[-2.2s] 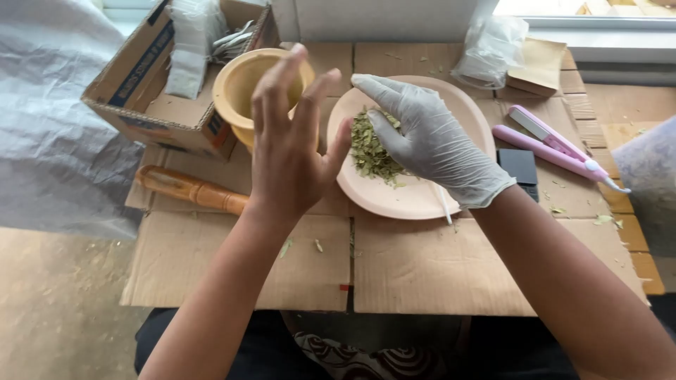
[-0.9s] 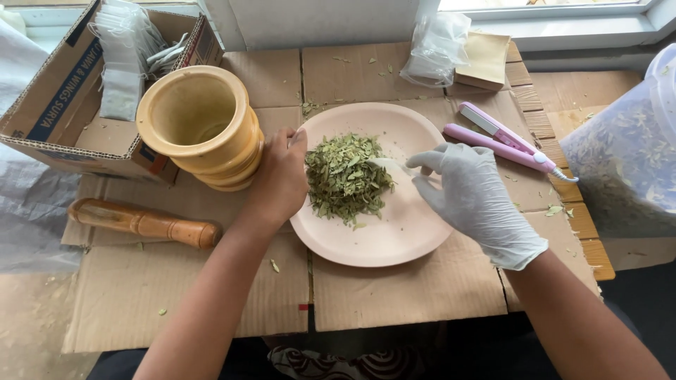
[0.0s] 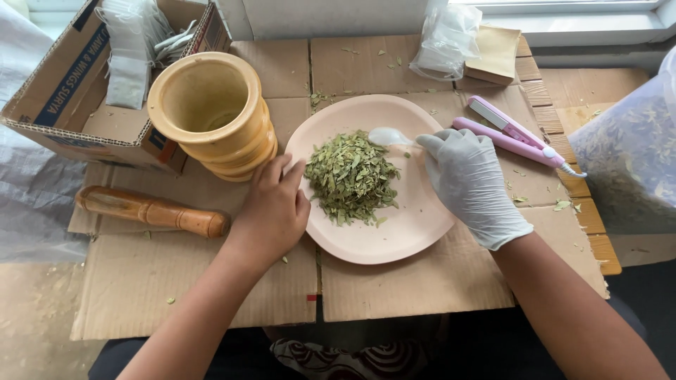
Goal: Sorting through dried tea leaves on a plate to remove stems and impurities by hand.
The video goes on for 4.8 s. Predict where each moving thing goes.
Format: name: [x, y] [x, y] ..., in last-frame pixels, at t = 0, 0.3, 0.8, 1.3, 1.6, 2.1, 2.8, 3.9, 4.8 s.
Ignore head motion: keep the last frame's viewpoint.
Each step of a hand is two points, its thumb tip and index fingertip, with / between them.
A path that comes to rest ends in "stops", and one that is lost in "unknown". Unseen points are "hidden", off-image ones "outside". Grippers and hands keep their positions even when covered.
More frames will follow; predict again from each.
white plastic spoon: [416, 146] [417, 133] [414, 131] [420, 131] [412, 133] [392, 137] [392, 137] [395, 136] [412, 148]
pile of dried green tea leaves: [351, 176] [356, 183] [365, 188] [366, 194] [363, 195] [361, 195] [359, 204] [366, 205] [366, 206]
left hand: [300, 193]/[304, 163] [340, 238]/[311, 196] [303, 202]/[300, 182] [303, 207]/[300, 196] [292, 174]/[295, 157] [292, 177]/[291, 156] [292, 178]/[289, 156] [293, 187]/[297, 166] [316, 194]/[322, 175]
right hand: [430, 160]/[422, 141] [427, 152]/[421, 136] [430, 147]/[422, 134] [434, 150]/[428, 137] [385, 160]/[367, 147] [381, 160]/[372, 147] [329, 181]/[298, 172] [414, 156]/[398, 141] [397, 202]/[391, 193]

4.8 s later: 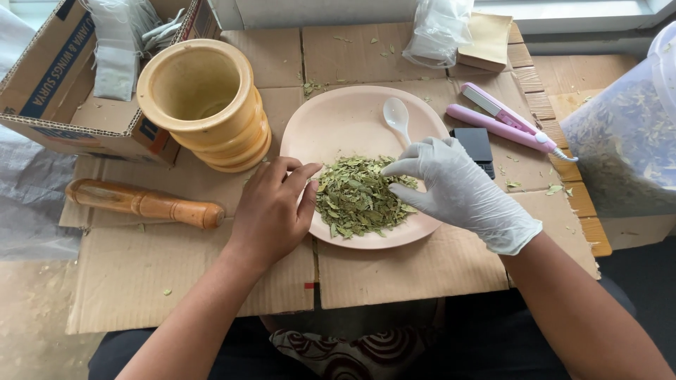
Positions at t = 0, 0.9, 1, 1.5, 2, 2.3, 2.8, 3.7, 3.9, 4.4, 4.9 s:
short thin tea stem: hidden hidden hidden hidden hidden hidden [383, 135] [413, 138] [407, 133] [393, 122] [379, 111]
left hand: [312, 183]/[318, 164] [351, 152]/[344, 125] [345, 134]/[343, 124] [333, 129]/[333, 120] [348, 146]/[351, 137] [349, 149]/[353, 140] [362, 153]/[362, 143] [349, 125]/[347, 124] [354, 123]/[354, 121] [350, 129]/[350, 110] [349, 130]/[351, 113]
right hand: [393, 190]/[388, 181] [381, 133]/[378, 127] [378, 127]/[375, 120] [377, 128]/[369, 120] [393, 182]/[380, 168] [394, 173]/[383, 172] [386, 144]/[378, 141] [414, 153]/[405, 149] [408, 162]/[405, 159] [415, 154]/[407, 158] [424, 144]/[398, 143]

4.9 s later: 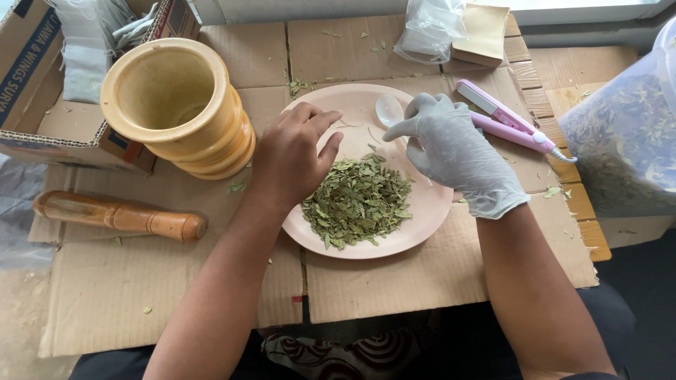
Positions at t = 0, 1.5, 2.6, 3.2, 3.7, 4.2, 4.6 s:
left hand: [336, 134]/[338, 116] [367, 219]/[366, 168] [355, 139]/[351, 139] [339, 127]/[338, 125] [341, 134]/[337, 133] [364, 161]/[367, 151] [370, 183]/[369, 175]
right hand: [416, 146]/[390, 146] [391, 191]/[390, 188] [368, 144]/[370, 143] [358, 135]/[354, 130] [362, 127]/[363, 123] [367, 124]/[366, 113] [368, 127]/[366, 111]

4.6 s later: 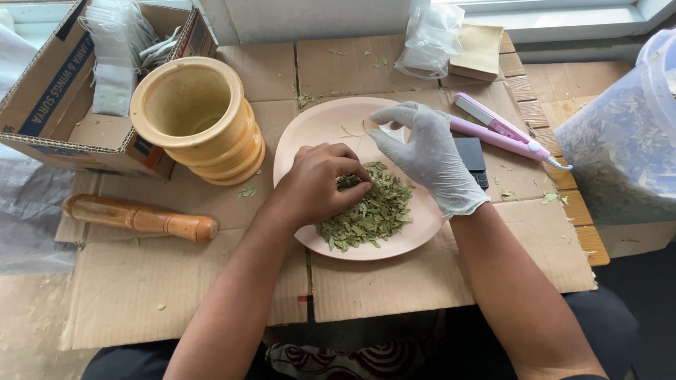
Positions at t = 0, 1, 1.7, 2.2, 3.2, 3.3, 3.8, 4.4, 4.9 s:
left hand: [371, 187]/[371, 181] [358, 168]/[353, 160] [354, 154]/[353, 158] [353, 149]/[352, 153] [356, 159]/[356, 159] [360, 170]/[362, 165] [382, 208]/[380, 206] [347, 141]/[341, 144] [350, 141]/[346, 144]
right hand: [369, 136]/[367, 122] [365, 159]/[360, 152] [362, 162]/[358, 154] [361, 152]/[359, 143] [366, 137]/[364, 132] [369, 135]/[367, 129] [377, 136]/[372, 126] [359, 153]/[353, 138] [361, 142]/[359, 136]

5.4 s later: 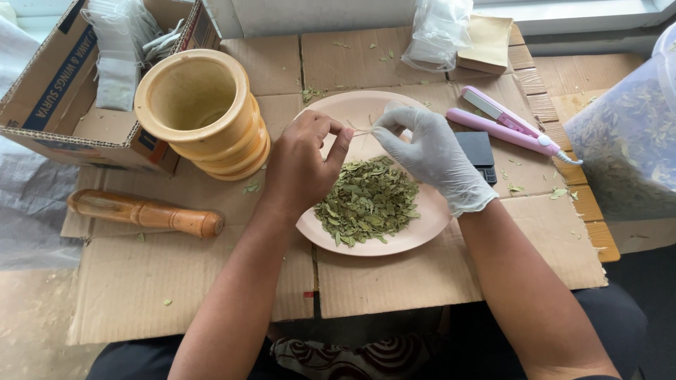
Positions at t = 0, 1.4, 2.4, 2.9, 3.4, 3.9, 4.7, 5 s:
left hand: [348, 129]/[342, 137] [357, 169]/[368, 159] [374, 168]/[379, 162] [369, 150]/[372, 146] [366, 144]/[367, 146] [353, 134]/[338, 95] [361, 217]/[360, 169] [349, 207]/[350, 181]
right hand: [372, 132]/[369, 130] [398, 189]/[402, 185] [401, 170]/[394, 162] [384, 151]/[383, 137] [378, 142]/[378, 130] [369, 127]/[371, 125] [393, 193]/[376, 171] [393, 199]/[386, 185]

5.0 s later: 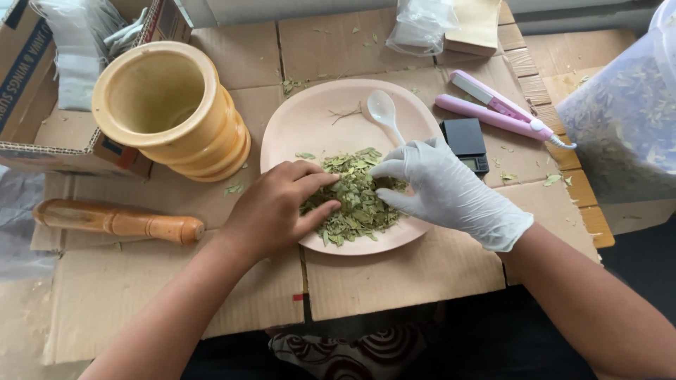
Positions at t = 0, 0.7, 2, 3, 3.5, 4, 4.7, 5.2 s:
left hand: [335, 206]/[335, 179] [342, 197]/[348, 181] [361, 172]/[360, 163] [342, 165]/[341, 159] [332, 154]/[334, 143] [340, 191]/[342, 162] [346, 203]/[349, 177] [356, 183]/[356, 175]
right hand: [382, 195]/[374, 180] [381, 180]/[357, 164] [366, 165]/[360, 165] [360, 165]/[356, 158] [360, 142]/[349, 139] [368, 147]/[352, 139] [383, 189]/[377, 184] [382, 177]/[369, 168]

